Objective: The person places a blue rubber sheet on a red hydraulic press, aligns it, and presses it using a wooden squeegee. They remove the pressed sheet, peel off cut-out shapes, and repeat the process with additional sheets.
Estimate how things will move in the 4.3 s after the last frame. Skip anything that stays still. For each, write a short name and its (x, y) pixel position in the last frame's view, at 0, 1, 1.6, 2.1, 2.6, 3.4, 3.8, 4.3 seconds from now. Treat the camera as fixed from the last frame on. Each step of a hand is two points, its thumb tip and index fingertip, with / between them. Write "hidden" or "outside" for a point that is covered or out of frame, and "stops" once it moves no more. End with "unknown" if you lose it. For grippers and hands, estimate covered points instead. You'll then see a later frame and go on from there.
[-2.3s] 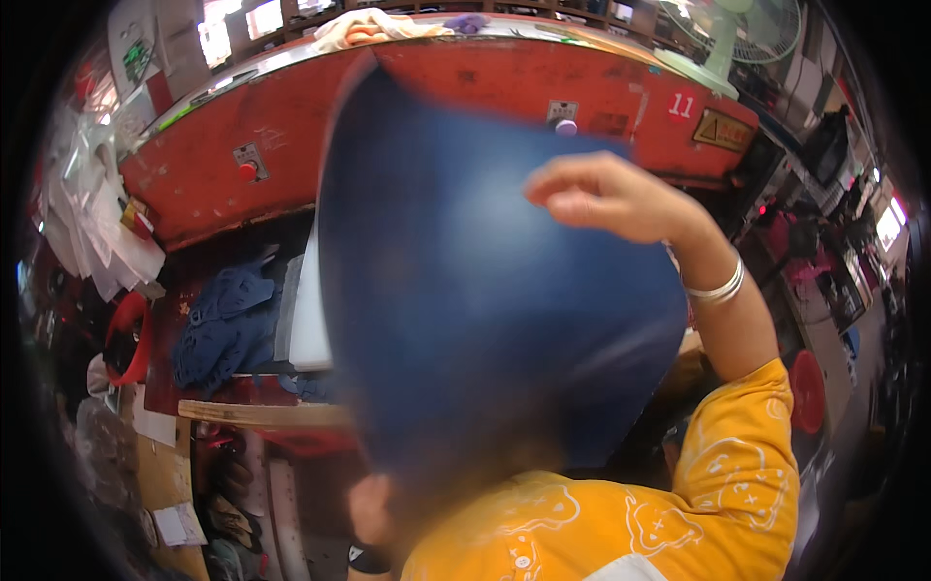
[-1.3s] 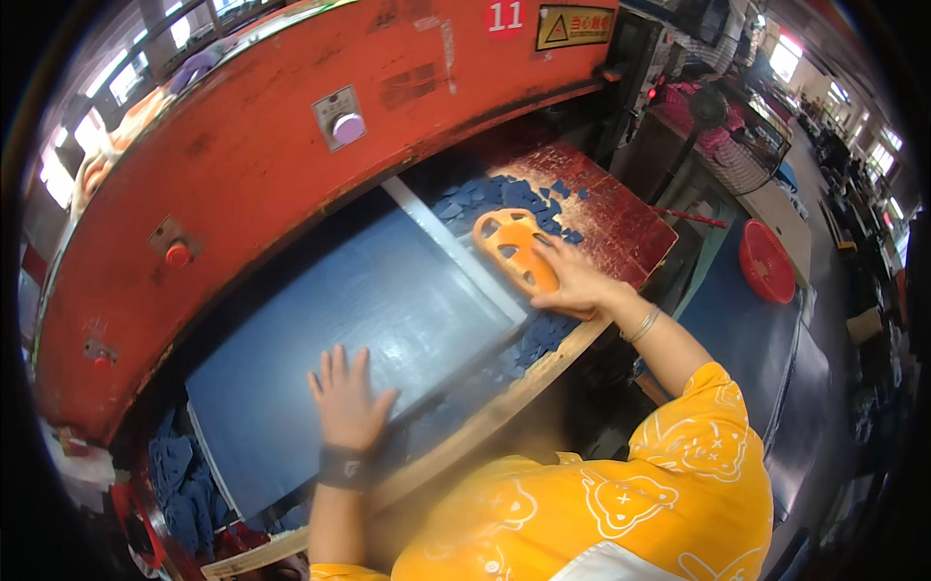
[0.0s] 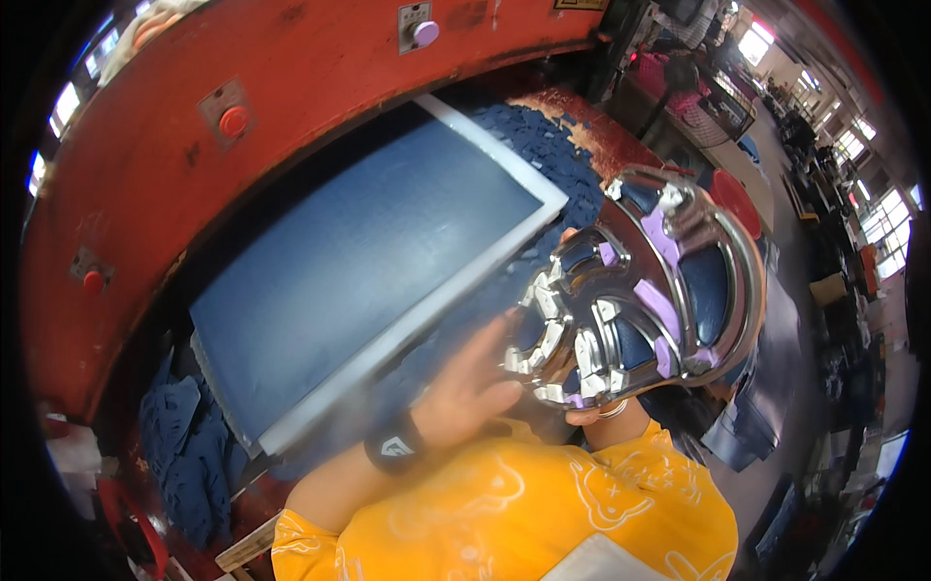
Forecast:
orange cutting die: (640, 290) (254, 314) (239, 328) (233, 316) (203, 275) (203, 275) (203, 275) (237, 302)
sliding press tray with wooden rail: (255, 543) (255, 543) (255, 543) (255, 451) (269, 354) (269, 294) (298, 329) (372, 422)
left hand: (523, 386)/(515, 312) (301, 416)/(285, 403) (297, 414)/(282, 406) (287, 403)/(274, 395) (292, 363)/(288, 364) (259, 308)/(256, 318) (279, 336)/(276, 349) (223, 363)/(197, 347)
right hand: (632, 348)/(590, 241) (283, 349)/(258, 296) (258, 364)/(240, 319) (252, 343)/(241, 291) (417, 21)/(461, 12) (330, 271)/(322, 252) (325, 296)/(329, 282) (245, 372)/(230, 307)

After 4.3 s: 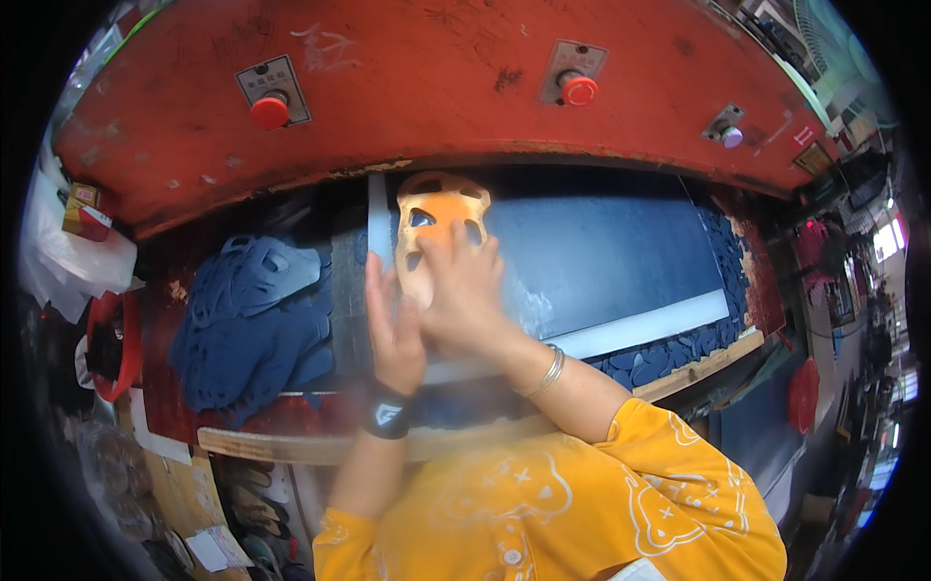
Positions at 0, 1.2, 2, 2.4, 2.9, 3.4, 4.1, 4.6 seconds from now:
orange cutting die: (442, 240) (541, 249) (524, 180) (524, 180) (524, 180) (527, 234) (626, 255) (598, 232)
sliding press tray with wooden rail: (502, 431) (502, 431) (526, 284) (521, 278) (520, 304) (541, 430) stops
left hand: (406, 299)/(370, 256) (463, 350)/(434, 295) (499, 272)/(490, 272) (494, 255)/(483, 261) (500, 286)/(488, 294) (531, 280)/(473, 237) (556, 357)/(521, 297) (550, 333)/(536, 285)
right hand: (402, 310)/(426, 236) (545, 293)/(548, 241) (703, 147)/(729, 147) (579, 279)/(584, 242) (589, 303)/(588, 268) (512, 288)/(529, 223) (642, 283)/(628, 227) (608, 254)/(620, 210)

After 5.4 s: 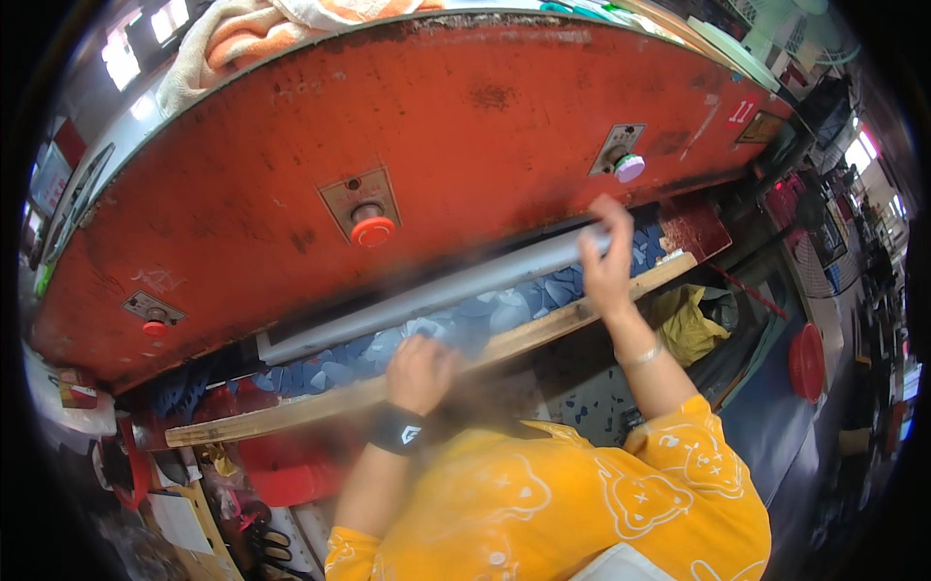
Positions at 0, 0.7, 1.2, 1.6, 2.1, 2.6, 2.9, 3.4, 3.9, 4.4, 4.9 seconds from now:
orange cutting die: (489, 284) (474, 257) (489, 302) (526, 350) (600, 317) (591, 309) (573, 240) (573, 240) (573, 240) (573, 240) (584, 275)
sliding press tray with wooden rail: (473, 357) (471, 356) (522, 455) (542, 489) (542, 489) (542, 489) (542, 489) (506, 399) (499, 335) (491, 320) (517, 433)
left hand: (453, 353)/(442, 358) (455, 354)/(443, 361) (507, 435)/(493, 426) (552, 423)/(490, 369) (531, 418)/(510, 377) (534, 417)/(527, 388) (520, 443)/(519, 426) (496, 408)/(490, 407) (458, 340)/(445, 348) (453, 337)/(439, 347) (528, 425)/(508, 424)
right hand: (580, 239)/(602, 211) (530, 355)/(536, 330) (499, 354)/(512, 279) (518, 403)/(521, 331) (615, 346)/(597, 289) (580, 357)/(576, 317) (682, 397)/(671, 380) (637, 137)/(682, 119) (555, 314)/(561, 304) (542, 338)/(551, 314) (574, 325)/(585, 267)

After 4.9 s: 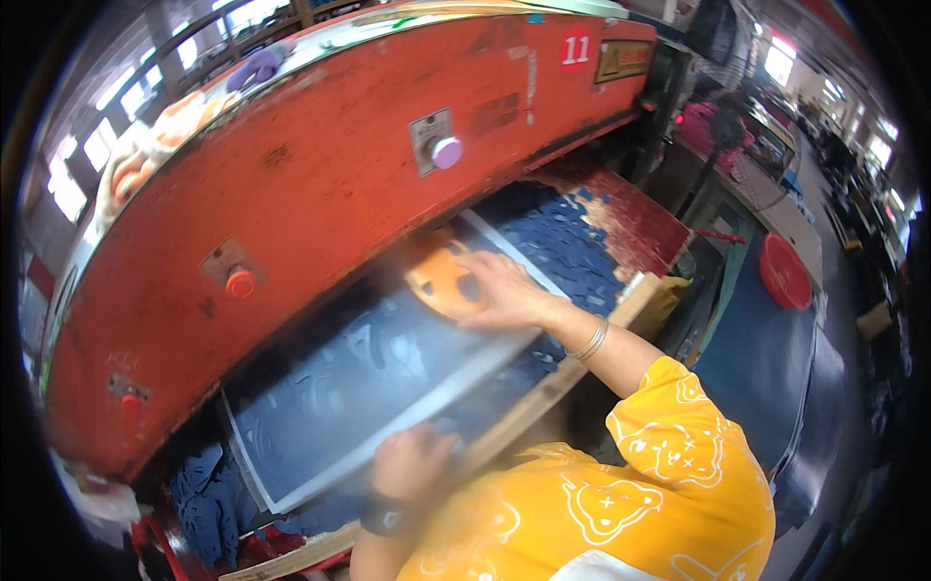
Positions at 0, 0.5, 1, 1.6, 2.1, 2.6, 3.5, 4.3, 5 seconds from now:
blue rubber sheet: (375, 356) (375, 356) (407, 386) (445, 390) (468, 391) (455, 381) (504, 389) (504, 389) (484, 393)
orange cutting die: (448, 279) (492, 330) (617, 316) (643, 294) (628, 292) stops
sliding press tray with wooden rail: (480, 450) (557, 476) stops
bunch of blue rubber cut-outs: hidden hidden (501, 342) (501, 342) (433, 292) (295, 227) (443, 282) (446, 266) (521, 468)
left hand: (447, 436)/(430, 439) (518, 379)/(464, 345) (524, 406)/(479, 368) (577, 433)/(565, 381) (427, 273)/(435, 261) (258, 223)/(266, 194) (436, 291)/(416, 252) (447, 251)/(442, 230) (547, 475)/(549, 433)
right hand: (462, 329)/(457, 272) (497, 374)/(489, 316) (666, 316)/(610, 307) (658, 322)/(641, 280) (568, 378)/(557, 348) (568, 360)/(559, 347) (541, 282)/(537, 266) (592, 285)/(587, 263) (574, 441)/(545, 450)

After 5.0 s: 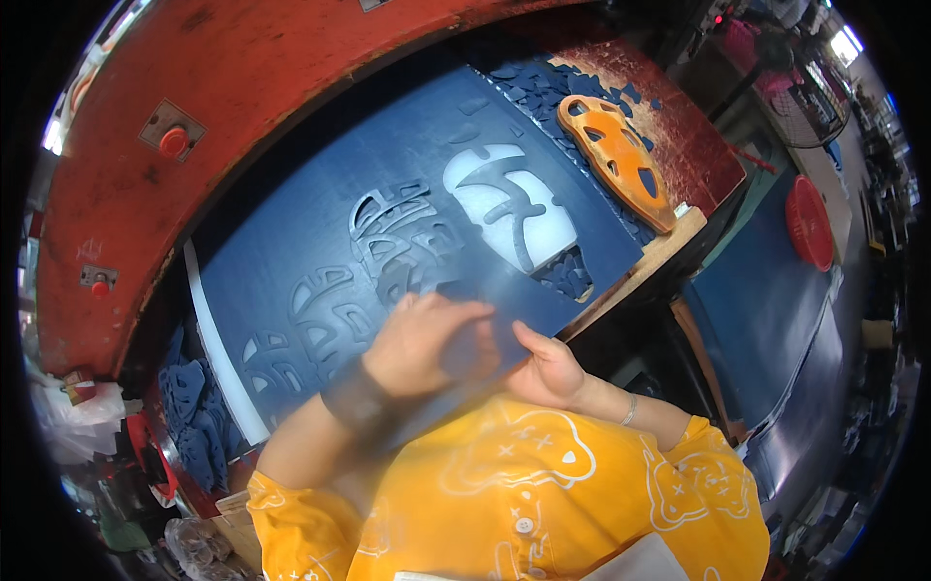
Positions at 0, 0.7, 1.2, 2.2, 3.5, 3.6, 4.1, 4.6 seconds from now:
blue rubber sheet: (400, 240) (386, 281) (358, 290) (333, 325) (284, 339) (284, 339) (284, 339) (307, 305)
bunch of blue rubber cut-outs: (458, 346) (232, 279) (390, 394) (313, 452) (240, 359) (231, 358) (216, 336) (116, 336)
left hand: (475, 360)/(482, 305) (260, 309)/(246, 239) (381, 426)/(372, 343) (290, 454)/(294, 435) (212, 379)/(216, 343) (203, 375)/(208, 341) (177, 351)/(182, 317) (70, 342)/(72, 312)
right hand: (518, 323)/(482, 328) (474, 384)/(446, 396) (452, 377)/(417, 368) (377, 479)/(373, 474) (238, 404)/(233, 371) (237, 400)/(238, 373) (252, 418)/(232, 401) (312, 423)/(314, 414)

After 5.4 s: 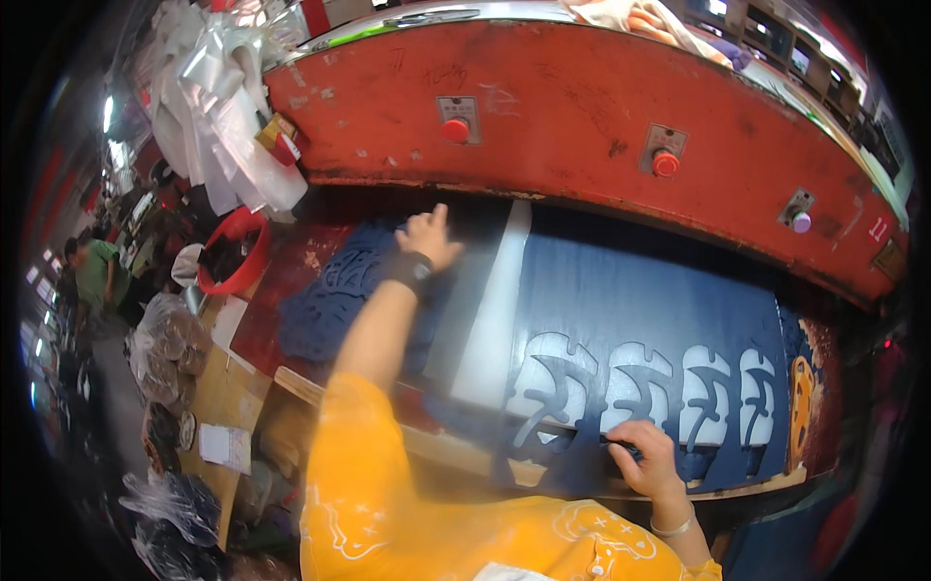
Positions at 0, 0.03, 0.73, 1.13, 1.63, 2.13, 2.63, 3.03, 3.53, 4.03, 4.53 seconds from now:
blue rubber sheet: (640, 341) (640, 340) (676, 383) (709, 388) (711, 388) (720, 397) (646, 370) (595, 351) (617, 335) (610, 330) (608, 318)
orange cutting die: (800, 411) (800, 411) (800, 411) (796, 403) (818, 451) (821, 487) (778, 463) (621, 344) (551, 286) (545, 291) (545, 290)
left hand: (451, 240)/(436, 199) (470, 254)/(453, 210) (457, 418)/(447, 386) (566, 497)/(575, 471) (562, 461)/(563, 438) (744, 519)/(747, 489) (603, 413)/(623, 382) (522, 371)/(525, 346) (519, 370)/(512, 356) stops
right hand: (619, 447)/(621, 438) (626, 450)/(628, 440) (762, 484)/(767, 479) (773, 435)/(806, 404) (831, 464)/(811, 434) (796, 539)/(806, 470) (799, 497)/(791, 424) (609, 357)/(619, 309) (523, 320)/(538, 268) (523, 328)/(536, 281) (527, 332)/(537, 288)

